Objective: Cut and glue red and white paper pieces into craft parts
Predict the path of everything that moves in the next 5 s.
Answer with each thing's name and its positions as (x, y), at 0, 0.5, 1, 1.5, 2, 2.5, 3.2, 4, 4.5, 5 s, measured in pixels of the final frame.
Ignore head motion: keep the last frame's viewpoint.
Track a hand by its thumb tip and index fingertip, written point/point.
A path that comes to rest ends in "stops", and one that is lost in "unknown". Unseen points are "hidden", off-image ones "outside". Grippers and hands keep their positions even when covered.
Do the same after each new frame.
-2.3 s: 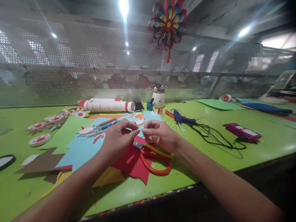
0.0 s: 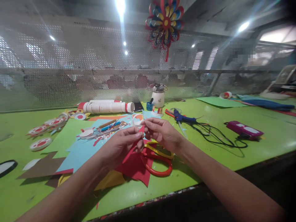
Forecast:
pointed red paper strip: (140, 136) (139, 146) (141, 148) (141, 149) (146, 137) (148, 134) (146, 138) (126, 124) (108, 110) (102, 105)
scissors with red and yellow handles: (150, 154) (150, 154) (150, 154) (150, 154) (150, 154) (150, 154) (150, 154) (150, 154) (146, 150) (147, 147)
left hand: (144, 135)/(143, 138) (144, 136)/(146, 139) (140, 138)/(143, 142) (148, 144)/(143, 149) (151, 148)/(146, 156) (140, 141)/(142, 154) (144, 140)/(144, 146) (132, 125)/(128, 126) (115, 109)/(113, 113) (108, 102)/(107, 109)
right hand: (146, 123)/(144, 124) (143, 126)/(145, 132) (142, 130)/(146, 133) (143, 130)/(147, 133) (147, 124)/(151, 126) (151, 120)/(154, 123) (148, 124)/(151, 125) (142, 132)/(144, 138) (154, 156)/(147, 148) (153, 157)/(149, 149)

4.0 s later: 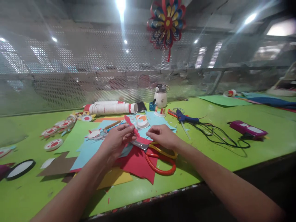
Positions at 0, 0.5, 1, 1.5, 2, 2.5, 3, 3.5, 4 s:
pointed red paper strip: (132, 126) (115, 114) (110, 110) (101, 111) (100, 112) (105, 114) stops
scissors with red and yellow handles: (152, 151) (150, 150) (151, 148) (157, 135) (140, 140) (143, 143) stops
left hand: (137, 127)/(133, 128) (122, 114)/(120, 117) (116, 107)/(115, 114) (107, 109)/(108, 115) (106, 109)/(105, 115) (111, 111)/(111, 118) stops
right hand: (147, 134)/(148, 139) (158, 156)/(151, 149) (157, 157)/(154, 149) (156, 144)/(152, 133) (139, 151)/(136, 143) (140, 155)/(139, 150) stops

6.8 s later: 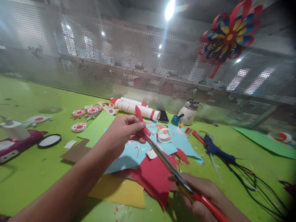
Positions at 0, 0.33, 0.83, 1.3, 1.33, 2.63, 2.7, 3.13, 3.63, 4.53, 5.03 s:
pointed red paper strip: (142, 121) (142, 121) (142, 122) (142, 122) (142, 122) (142, 123) (142, 123) (142, 123) (137, 120) (149, 138) (152, 144)
scissors with red and yellow handles: hidden (182, 183) (182, 184) (182, 184) (182, 184) (182, 184) (182, 184) (183, 186) (175, 184) (179, 177) (179, 187)
left hand: (150, 124)/(143, 130) (150, 124)/(143, 130) (149, 124)/(143, 130) (150, 124)/(143, 130) (150, 124)/(143, 130) (149, 125)/(142, 130) (149, 125)/(142, 130) (149, 126)/(142, 130) (143, 120)/(138, 125) (156, 141)/(149, 141) (158, 146)/(152, 146)

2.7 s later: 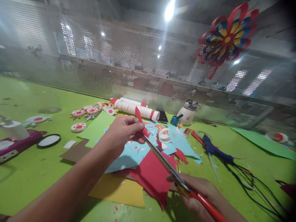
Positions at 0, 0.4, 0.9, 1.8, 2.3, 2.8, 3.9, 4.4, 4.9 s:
pointed red paper strip: (142, 123) (142, 123) (137, 120) (148, 138) (151, 143) (157, 153) (163, 168) (165, 158) (160, 168)
scissors with red and yellow handles: (181, 183) (181, 184) (174, 183) (178, 177) (178, 186) (184, 190) stops
left hand: (148, 125)/(141, 130) (148, 126)/(141, 130) (143, 121)/(138, 125) (155, 141)/(148, 141) (157, 146)/(151, 146) (162, 156)/(157, 158) (157, 161)/(151, 161) (154, 146)/(156, 146) (158, 173)/(169, 173)
right hand: (185, 203)/(167, 184) (185, 205)/(170, 199) (169, 208)/(167, 188) (179, 183)/(174, 169) (172, 170)/(170, 162) (160, 146)/(159, 150) (164, 150)/(167, 148) (167, 147)/(169, 142) (161, 156)/(160, 147)

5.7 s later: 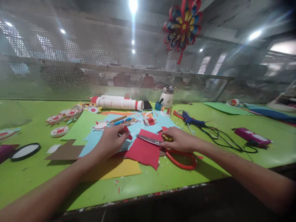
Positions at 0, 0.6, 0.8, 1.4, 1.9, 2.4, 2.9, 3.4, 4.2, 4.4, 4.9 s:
pointed red paper strip: (127, 133) (130, 139) (132, 140) (139, 143) (155, 129) (141, 135) (143, 131) (145, 142) (149, 151) (149, 151) (149, 154)
scissors with red and yellow handles: (165, 146) (167, 146) (167, 147) (171, 144) (180, 126) (169, 137) (166, 137) (172, 138) stops
red paper sheet: (146, 149) (146, 149) (146, 149) (152, 149) (164, 135) (156, 146) (166, 152) (161, 146) stops
left hand: (129, 133)/(129, 137) (138, 140)/(135, 144) (140, 142)/(137, 146) (147, 144)/(143, 149) (162, 134)/(161, 136) (146, 137)/(145, 138) (151, 132)/(150, 134) (142, 147)/(144, 144) (143, 156)/(152, 153) (144, 157)/(153, 151) (145, 158)/(153, 153)
right hand: (159, 144)/(164, 141) (159, 150)/(156, 135) (161, 149)/(159, 139) (166, 145)/(159, 136) (176, 121)/(181, 106) (165, 136)/(158, 120) (163, 137)/(152, 128) (161, 134)/(156, 125) (156, 147)/(154, 145) (158, 149)/(154, 148) (156, 150)/(150, 148)

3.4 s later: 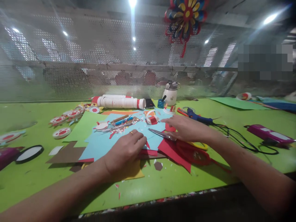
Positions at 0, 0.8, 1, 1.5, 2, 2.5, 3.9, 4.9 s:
pointed red paper strip: (147, 144) (151, 153) (152, 154) (151, 156) (151, 155) (152, 153) stops
left hand: (144, 149)/(146, 146) (145, 159)/(155, 155) (145, 160)/(155, 153) (146, 161)/(156, 156) (148, 161)/(157, 160) (149, 159)/(153, 164) (153, 158)/(159, 159) (147, 152)/(150, 156)
right hand: (164, 134)/(159, 125) (159, 148)/(156, 147) (161, 150)/(156, 150) (159, 151)/(152, 149) (159, 150)/(152, 148) (159, 146)/(153, 141) (170, 124)/(168, 127) (160, 153)/(150, 152)

